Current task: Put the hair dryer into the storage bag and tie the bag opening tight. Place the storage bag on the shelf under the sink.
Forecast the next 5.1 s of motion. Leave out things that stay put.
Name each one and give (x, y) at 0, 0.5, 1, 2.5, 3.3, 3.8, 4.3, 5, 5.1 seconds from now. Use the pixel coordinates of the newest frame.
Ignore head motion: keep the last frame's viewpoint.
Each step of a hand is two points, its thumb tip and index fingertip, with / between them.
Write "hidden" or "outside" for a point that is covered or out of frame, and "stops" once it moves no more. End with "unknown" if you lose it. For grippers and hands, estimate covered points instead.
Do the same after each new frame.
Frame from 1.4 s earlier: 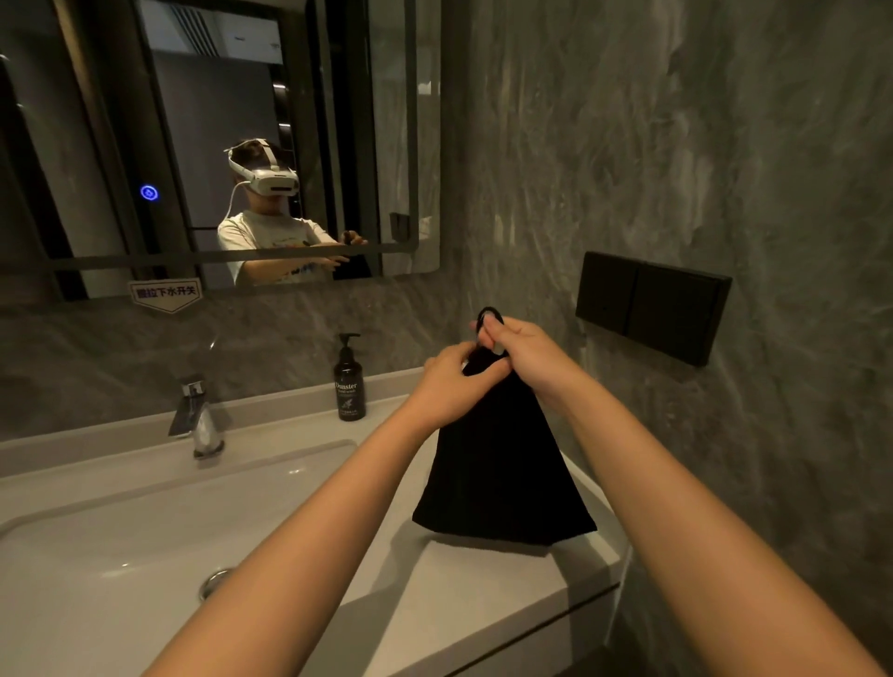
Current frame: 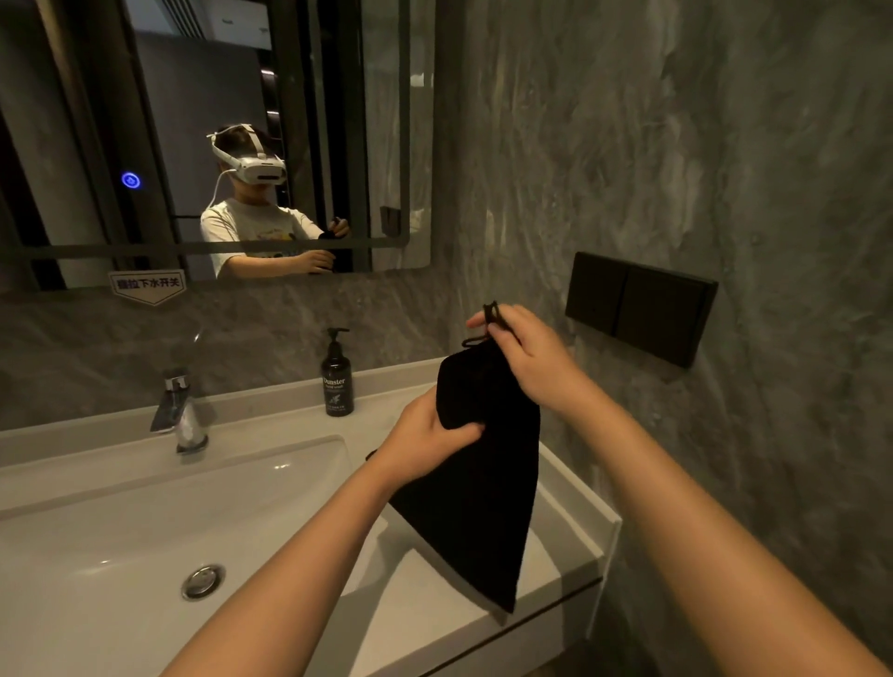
black drawstring storage bag: (477, 468) (442, 482) (461, 487) outside outside outside outside outside outside
left hand: (486, 427)/(479, 392) (476, 455)/(481, 428) (493, 453)/(447, 376) outside outside outside outside stops
right hand: (491, 321)/(470, 325) (450, 432)/(482, 386) (492, 399)/(505, 376) outside outside outside outside outside outside

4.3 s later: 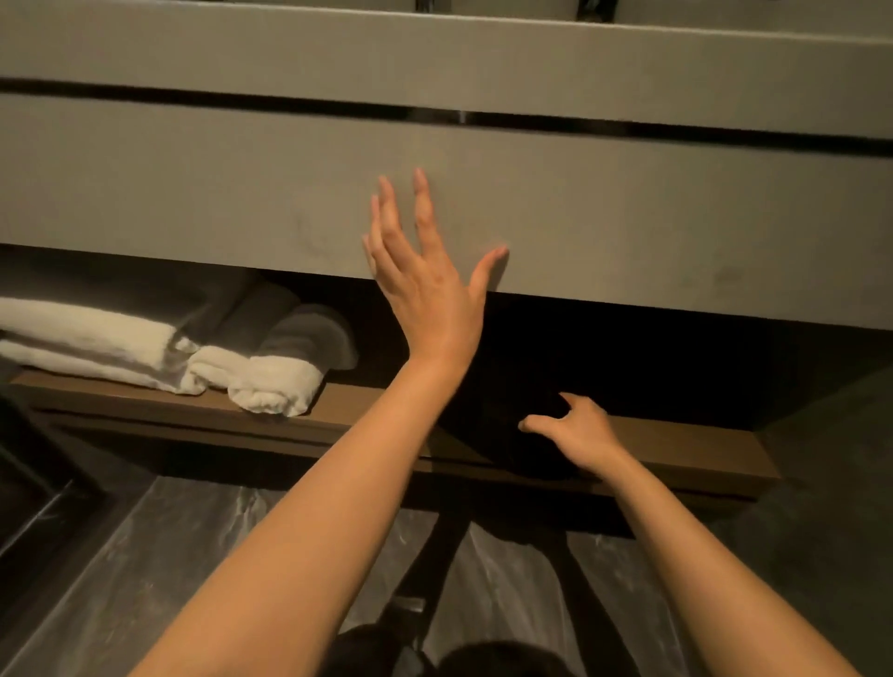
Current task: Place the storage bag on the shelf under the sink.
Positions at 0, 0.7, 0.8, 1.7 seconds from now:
right hand: (519, 423)/(536, 401) (503, 398)/(539, 389) (504, 400)/(547, 389) (512, 414)/(550, 391)

